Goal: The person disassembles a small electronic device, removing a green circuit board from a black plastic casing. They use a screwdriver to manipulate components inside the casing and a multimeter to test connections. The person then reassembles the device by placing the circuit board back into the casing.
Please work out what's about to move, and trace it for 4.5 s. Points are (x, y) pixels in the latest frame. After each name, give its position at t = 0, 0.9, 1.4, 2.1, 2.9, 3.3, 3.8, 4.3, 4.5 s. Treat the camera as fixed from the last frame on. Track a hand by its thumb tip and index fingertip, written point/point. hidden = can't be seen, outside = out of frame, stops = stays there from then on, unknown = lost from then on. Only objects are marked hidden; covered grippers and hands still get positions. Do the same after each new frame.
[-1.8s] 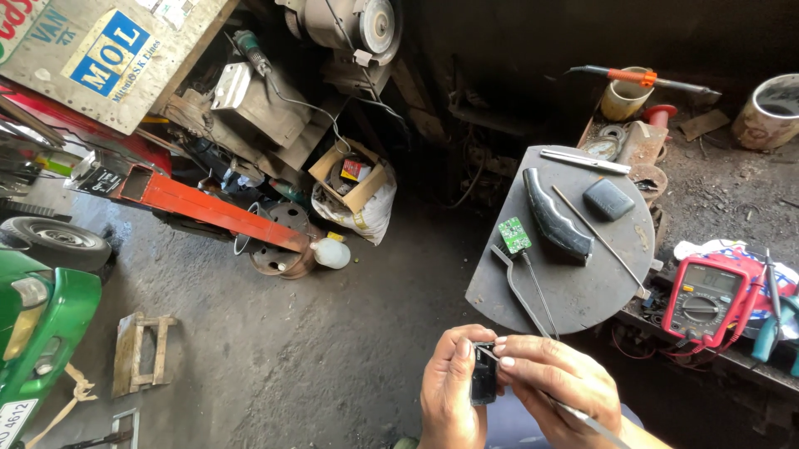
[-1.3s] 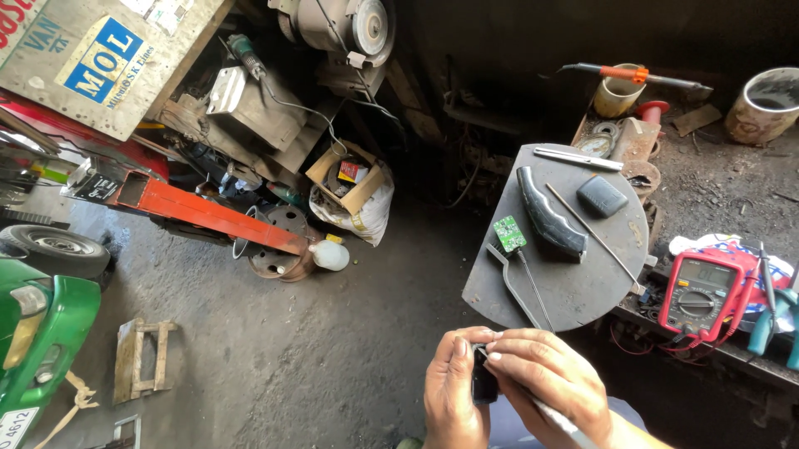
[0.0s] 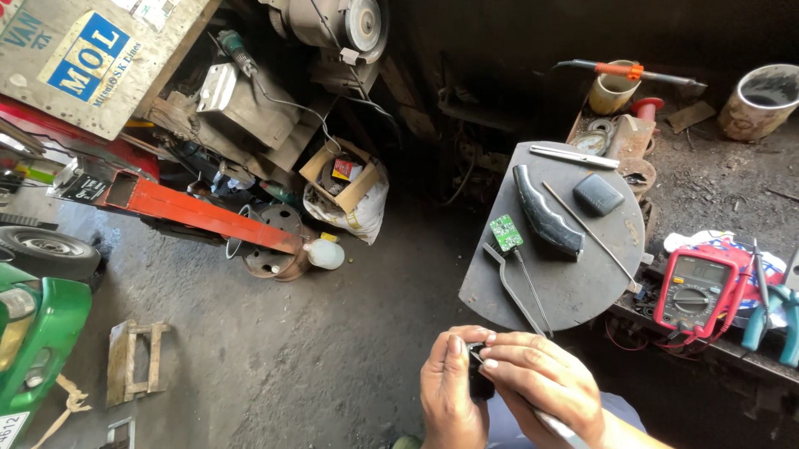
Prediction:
black plastic charger casing: (479, 372) (483, 358) (482, 355) (480, 355) (481, 352) (484, 352) stops
thin flat metal blade tool: (539, 412) (545, 397) (542, 395) (540, 392) (539, 391) (538, 393) (541, 396) stops
left hand: (453, 341)/(488, 341) (455, 329)/(489, 331) (454, 323)/(488, 328) (453, 324)/(487, 329) (452, 321)/(488, 326) (457, 319)/(494, 326) stops
right hand: (489, 378)/(485, 369) (501, 365)/(503, 353) (496, 358)/(495, 352) (499, 357)/(499, 349) (498, 358)/(499, 348) (502, 355)/(500, 345) (504, 359)/(502, 346) (505, 361)/(504, 349) (506, 364)/(505, 352)

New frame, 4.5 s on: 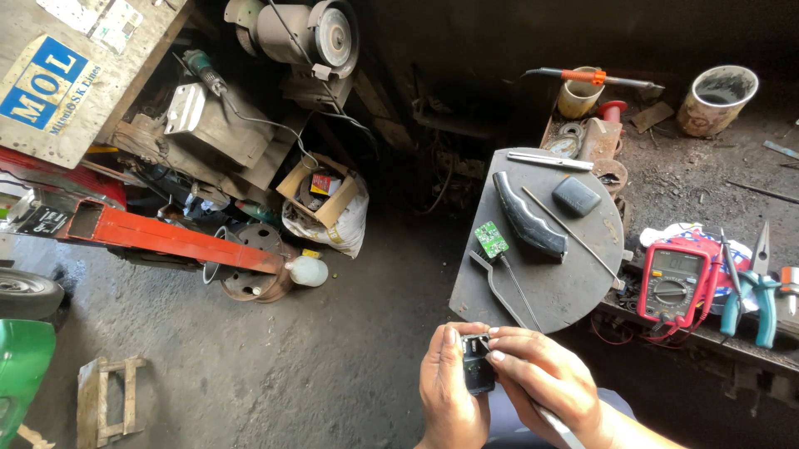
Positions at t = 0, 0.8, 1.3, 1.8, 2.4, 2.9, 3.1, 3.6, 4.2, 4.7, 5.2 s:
black plastic charger casing: (478, 363) (475, 366) (473, 368) (473, 369) (473, 368) (472, 368) (472, 368) (471, 364) (450, 331) (516, 343) (500, 337)
thin flat metal blade tool: (536, 404) (540, 404) (533, 410) (534, 411) (536, 407) (529, 410) (529, 409) (528, 405) (727, 402) (575, 409) (551, 392)
left hand: (447, 333)/(483, 337) (446, 335)/(482, 340) (445, 337)/(481, 341) (445, 338)/(480, 342) (443, 336)/(480, 340) (442, 336)/(481, 341) (445, 335)/(484, 340) (445, 332)/(482, 336) (432, 302)/(462, 306) (500, 302)/(534, 320) (487, 297)/(518, 312)
right hand: (496, 372)/(494, 360) (491, 377)/(487, 369) (485, 377)/(484, 370) (485, 379)/(482, 371) (484, 371)/(486, 367) (484, 381)/(479, 371) (484, 377)/(477, 369) (484, 372)/(477, 365) (644, 350)/(660, 350) (548, 366)/(553, 351) (519, 344)/(522, 339)

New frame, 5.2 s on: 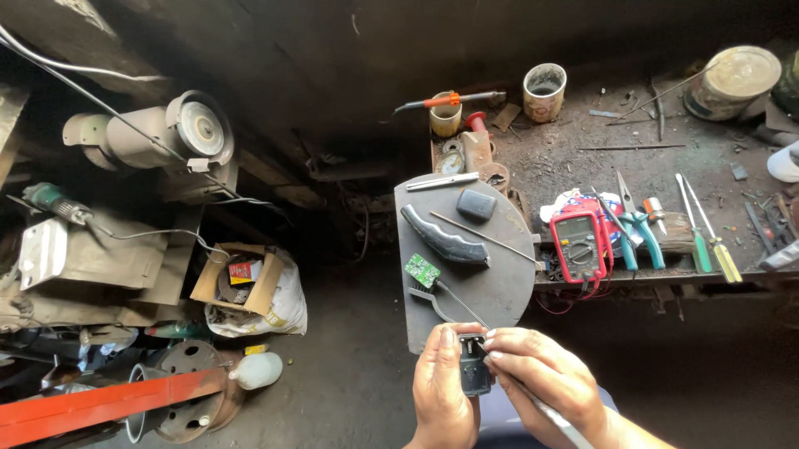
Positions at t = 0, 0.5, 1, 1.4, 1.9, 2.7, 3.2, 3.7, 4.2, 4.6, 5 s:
black plastic charger casing: (473, 365) (472, 360) (484, 318) (463, 331) (465, 360) (461, 352) (469, 363) (479, 363) (550, 382) (534, 383) (499, 358)
thin flat metal blade tool: (537, 402) (546, 395) (567, 328) (534, 307) (549, 323) (547, 263) (512, 239) stops
red multimeter probe: (607, 239) (607, 239) (607, 239) (607, 239) (607, 239) (607, 239) (607, 239) (607, 239) (607, 239) (609, 231) (627, 230)
black multimeter probe: (611, 215) (611, 215) (611, 215) (611, 215) (611, 215) (611, 215) (611, 215) (611, 215) (613, 217) (614, 219) (626, 191)
left hand: (446, 334)/(478, 334) (444, 328)/(479, 330) (453, 285)/(482, 287) (427, 307)/(451, 304) (420, 349)/(449, 333) (425, 342)/(448, 325) (433, 347)/(460, 333) (456, 343)/(467, 332) (557, 367)/(559, 361) (518, 362)/(533, 357) (464, 345)/(484, 328)
right hand: (492, 370)/(492, 363) (492, 361)/(494, 354) (498, 309)/(501, 309) (476, 317)/(484, 316) (492, 342)/(489, 340) (574, 304)/(563, 281) (527, 253)/(517, 227) (643, 247)/(639, 241) (604, 205)/(595, 193) (599, 209)/(601, 197) (615, 199)/(615, 187)

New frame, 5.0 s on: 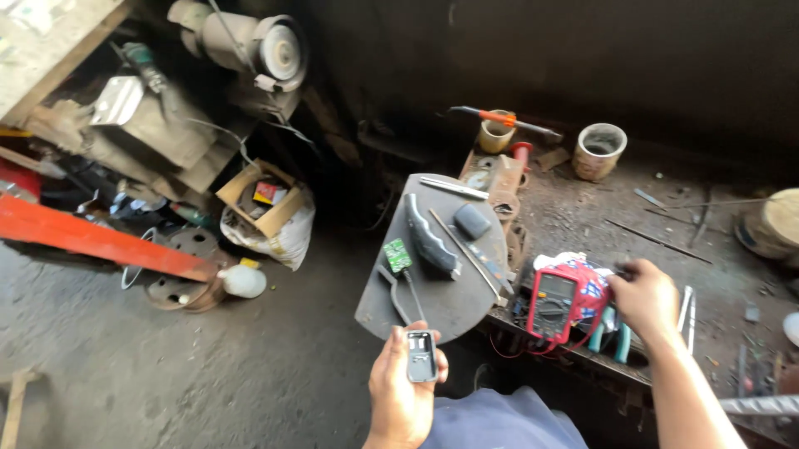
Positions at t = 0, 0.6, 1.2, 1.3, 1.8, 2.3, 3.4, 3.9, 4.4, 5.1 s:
black plastic charger casing: (421, 357) (465, 361) (485, 377) (476, 376) (435, 377) (442, 381) (455, 368) (465, 375) stops
red multimeter probe: (604, 309) (564, 384) (514, 357) (508, 353) (487, 376) (484, 381) (490, 389) stops
black multimeter probe: (623, 274) (561, 331) (545, 339) (538, 353) (525, 399) (522, 396) (520, 377) (500, 381) stops
left hand: (396, 330)/(423, 326) (488, 365)/(480, 341) (513, 389)/(502, 354) (499, 377)/(494, 361) (420, 357)/(462, 329) (442, 366)/(477, 333) (417, 340)/(460, 345) (432, 358)/(465, 350) (431, 365)/(466, 357) (433, 360)/(467, 356)
right hand: (611, 277)/(618, 267) (563, 334)/(566, 320) (517, 338)/(517, 316) (506, 355)/(509, 347) (497, 392)/(488, 389) (491, 394)/(481, 393) (510, 394)/(505, 361) (498, 393)/(488, 370) stops

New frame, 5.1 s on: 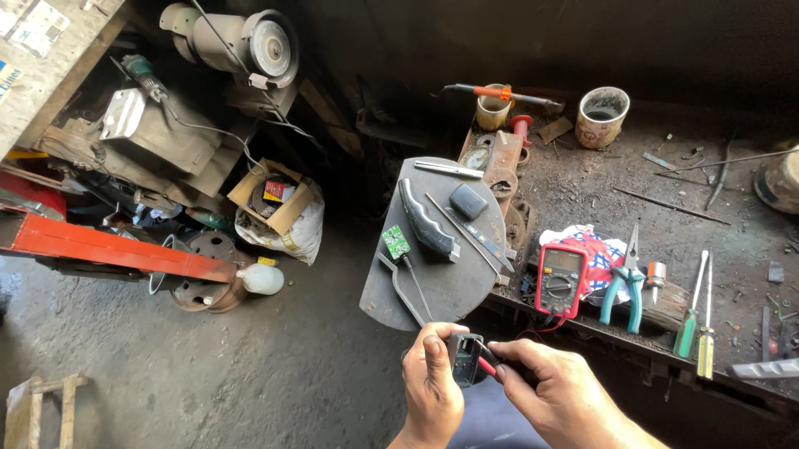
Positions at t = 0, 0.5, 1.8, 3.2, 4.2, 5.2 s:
black plastic charger casing: (466, 358) (469, 355) (466, 354) (459, 347) (437, 333) (457, 346)
red multimeter probe: (488, 368) (491, 366) (488, 364) (498, 365) (495, 338) (494, 351)
black multimeter probe: (502, 363) (504, 361) (502, 360) (530, 377) (527, 350) (520, 354)
left hand: (430, 343)/(468, 338) (431, 340)/(472, 334) (429, 339)/(468, 334) (448, 321)/(468, 325) (420, 297)/(455, 309) (446, 307)/(467, 325)
right hand: (498, 374)/(487, 351) (504, 373)/(490, 353) (498, 372)/(489, 350) (509, 393)/(508, 377) (506, 357)/(494, 336) (503, 366)/(491, 363)

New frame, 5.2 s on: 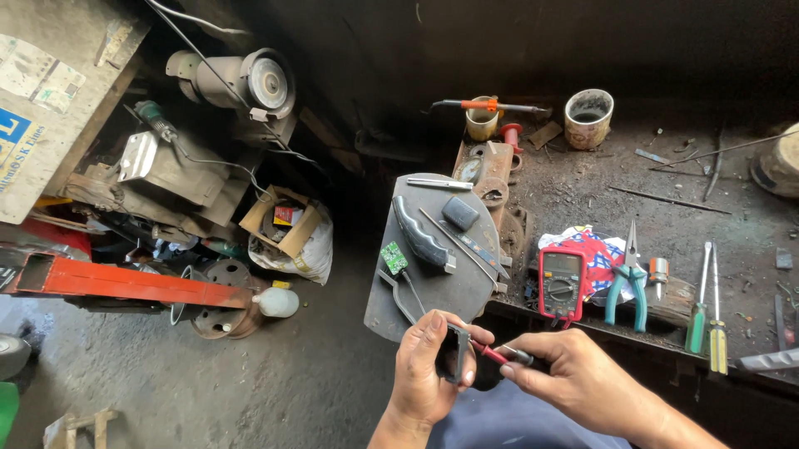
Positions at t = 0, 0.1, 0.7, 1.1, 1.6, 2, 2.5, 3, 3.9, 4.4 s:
black plastic charger casing: (454, 353) (454, 354) (444, 343) (430, 332) (436, 329) (459, 328) (467, 334) (478, 341) (476, 346) (476, 347)
red multimeter probe: (492, 355) (488, 355) (477, 352) (479, 348) (474, 340) (475, 351) hidden hidden hidden hidden
black multimeter probe: (518, 357) (515, 358) (507, 363) (505, 359) (503, 353) (521, 343) (546, 370) (551, 383) (514, 380) (516, 383)
left hand: (440, 316)/(463, 332) (439, 316)/(466, 332) (421, 308)/(455, 322) (418, 304)/(445, 311) (422, 302)/(452, 312) (433, 300)/(463, 315) (435, 307)/(472, 317) (451, 332)/(480, 322) (459, 357)/(478, 335) (460, 357)/(478, 335)
right hand: (501, 370)/(490, 368) (499, 373)/(487, 372) (487, 374)/(485, 375) (486, 369)/(488, 369) (478, 363)/(477, 344) (503, 354)/(495, 335) (568, 377)/(529, 347) (543, 376)/(535, 344) (488, 373)/(494, 358) (489, 375)/(493, 359)

